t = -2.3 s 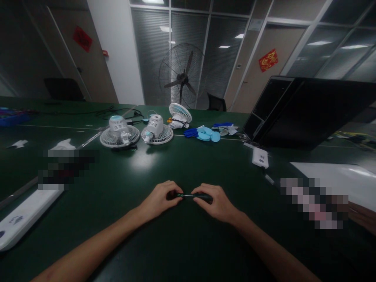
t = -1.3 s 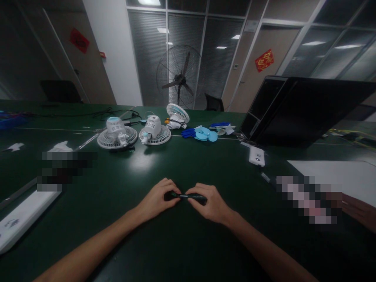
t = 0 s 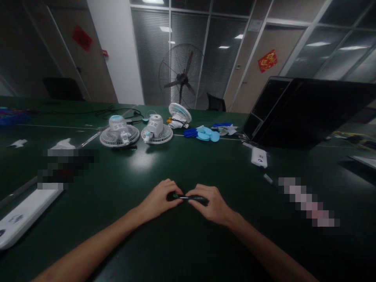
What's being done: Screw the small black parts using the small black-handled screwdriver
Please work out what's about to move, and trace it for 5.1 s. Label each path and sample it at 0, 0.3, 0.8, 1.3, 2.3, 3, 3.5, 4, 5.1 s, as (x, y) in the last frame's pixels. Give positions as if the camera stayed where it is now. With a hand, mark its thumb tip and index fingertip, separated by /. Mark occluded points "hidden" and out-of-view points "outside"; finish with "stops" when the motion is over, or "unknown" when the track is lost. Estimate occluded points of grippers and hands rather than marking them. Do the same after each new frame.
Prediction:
small black-handled screwdriver: (196, 198) (196, 193) (196, 190) (198, 190) (202, 188) (201, 188) (198, 191) (199, 195) (203, 186)
small black plastic part: (173, 197) (176, 195) (172, 197) (127, 162) (126, 163) (126, 163) (160, 184) (174, 195) (173, 197)
left hand: (182, 201)/(181, 198) (182, 202)/(183, 198) (171, 201)/(180, 197) (127, 164)/(130, 161) (131, 163)/(129, 160) (130, 162)/(129, 160) (163, 186)/(165, 184) (182, 199)/(183, 197) (171, 201)/(179, 197)
right hand: (191, 202)/(186, 197) (191, 197)/(188, 193) (195, 193)/(191, 190) (196, 193)/(192, 189) (199, 190)/(195, 185) (199, 191)/(195, 187) (197, 195)/(193, 191) (197, 199)/(193, 195) (200, 189)/(197, 184)

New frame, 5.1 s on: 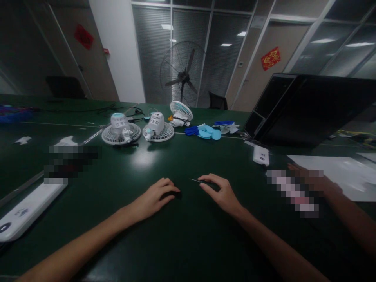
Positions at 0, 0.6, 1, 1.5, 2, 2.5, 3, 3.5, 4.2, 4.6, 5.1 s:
small black-handled screwdriver: (204, 183) (204, 184) (204, 184) (204, 184) (204, 184) (204, 185) (204, 185) (204, 186) (200, 191) stops
small black plastic part: (175, 193) (124, 159) (123, 159) (124, 160) (124, 160) (124, 159) (125, 159) (126, 159) (173, 188) (173, 193) (174, 193)
left hand: (173, 197)/(181, 193) (124, 162)/(123, 157) (116, 162)/(116, 162) (124, 158)/(124, 155) (128, 160)/(128, 157) (126, 160)/(125, 157) (126, 159)/(125, 159) (127, 164)/(129, 160) (176, 190)/(179, 188) (180, 196)/(184, 192) (181, 197)/(184, 194)
right hand: (202, 186)/(199, 181) (202, 186)/(198, 181) (202, 187)/(198, 181) (202, 187)/(198, 181) (201, 187)/(198, 182) (201, 187)/(198, 182) (201, 187)/(197, 183) (201, 188)/(198, 183) (199, 195)/(194, 190) (198, 196)/(193, 192) (197, 197)/(193, 193)

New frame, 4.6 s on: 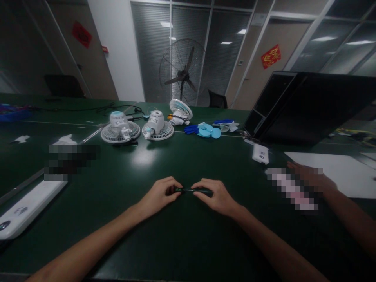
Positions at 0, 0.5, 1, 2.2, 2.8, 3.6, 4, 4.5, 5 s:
small black plastic part: (173, 190) (174, 191) (176, 193) (125, 161) (125, 160) (142, 170) (173, 190) stops
left hand: (180, 194)/(184, 190) (180, 195)/(184, 192) (181, 197)/(184, 193) (120, 168)/(118, 165) (125, 160)/(124, 158) (143, 171)/(144, 168) (179, 194)/(182, 191) stops

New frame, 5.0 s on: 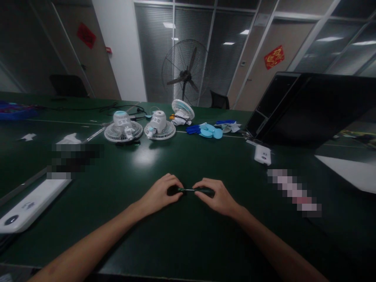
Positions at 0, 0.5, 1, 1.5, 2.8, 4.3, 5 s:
small black plastic part: (175, 190) (175, 191) (147, 169) (124, 157) stops
left hand: (181, 195)/(183, 192) (181, 195)/(184, 191) (145, 171)/(149, 168) (120, 161)/(117, 161) (122, 157)/(121, 152) (125, 159)/(126, 155) (123, 157)/(124, 155)

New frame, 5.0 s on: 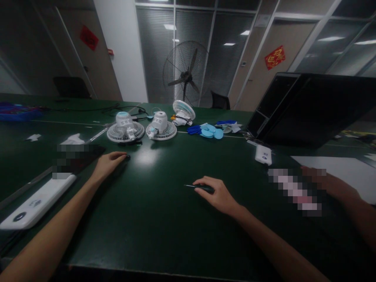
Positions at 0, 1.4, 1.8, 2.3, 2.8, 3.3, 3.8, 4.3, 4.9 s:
small black-handled screwdriver: (200, 186) (193, 192) (202, 186) stops
small black plastic part: (126, 157) (173, 191) (176, 193) (129, 156) (129, 157) (129, 157) (130, 157) (130, 158) (142, 164)
left hand: (126, 157)/(126, 155) (181, 197)/(183, 194) (174, 197)/(182, 192) (129, 159)/(132, 155) (125, 160)/(124, 157) (126, 159)/(125, 156) (129, 157)/(128, 155) (130, 157)/(128, 157) (144, 165)/(142, 165)
right hand: (198, 190)/(194, 186) (191, 194)/(187, 190) (200, 188)/(196, 185) stops

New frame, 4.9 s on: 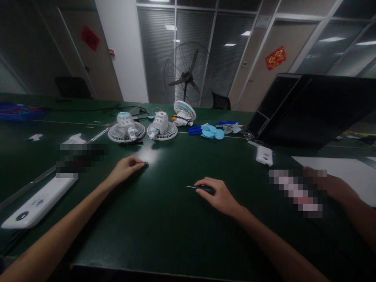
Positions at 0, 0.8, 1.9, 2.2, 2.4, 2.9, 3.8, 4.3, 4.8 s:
small black plastic part: (143, 164) (175, 192) (139, 159) (135, 158) (135, 158) (134, 158) (135, 158) (175, 187) (175, 191)
left hand: (144, 165)/(143, 165) (182, 195)/(185, 192) (139, 163)/(142, 160) (133, 162)/(133, 154) (131, 163)/(130, 160) (134, 156)/(133, 154) (137, 159)/(136, 155) (177, 190)/(180, 188) (182, 195)/(184, 193)

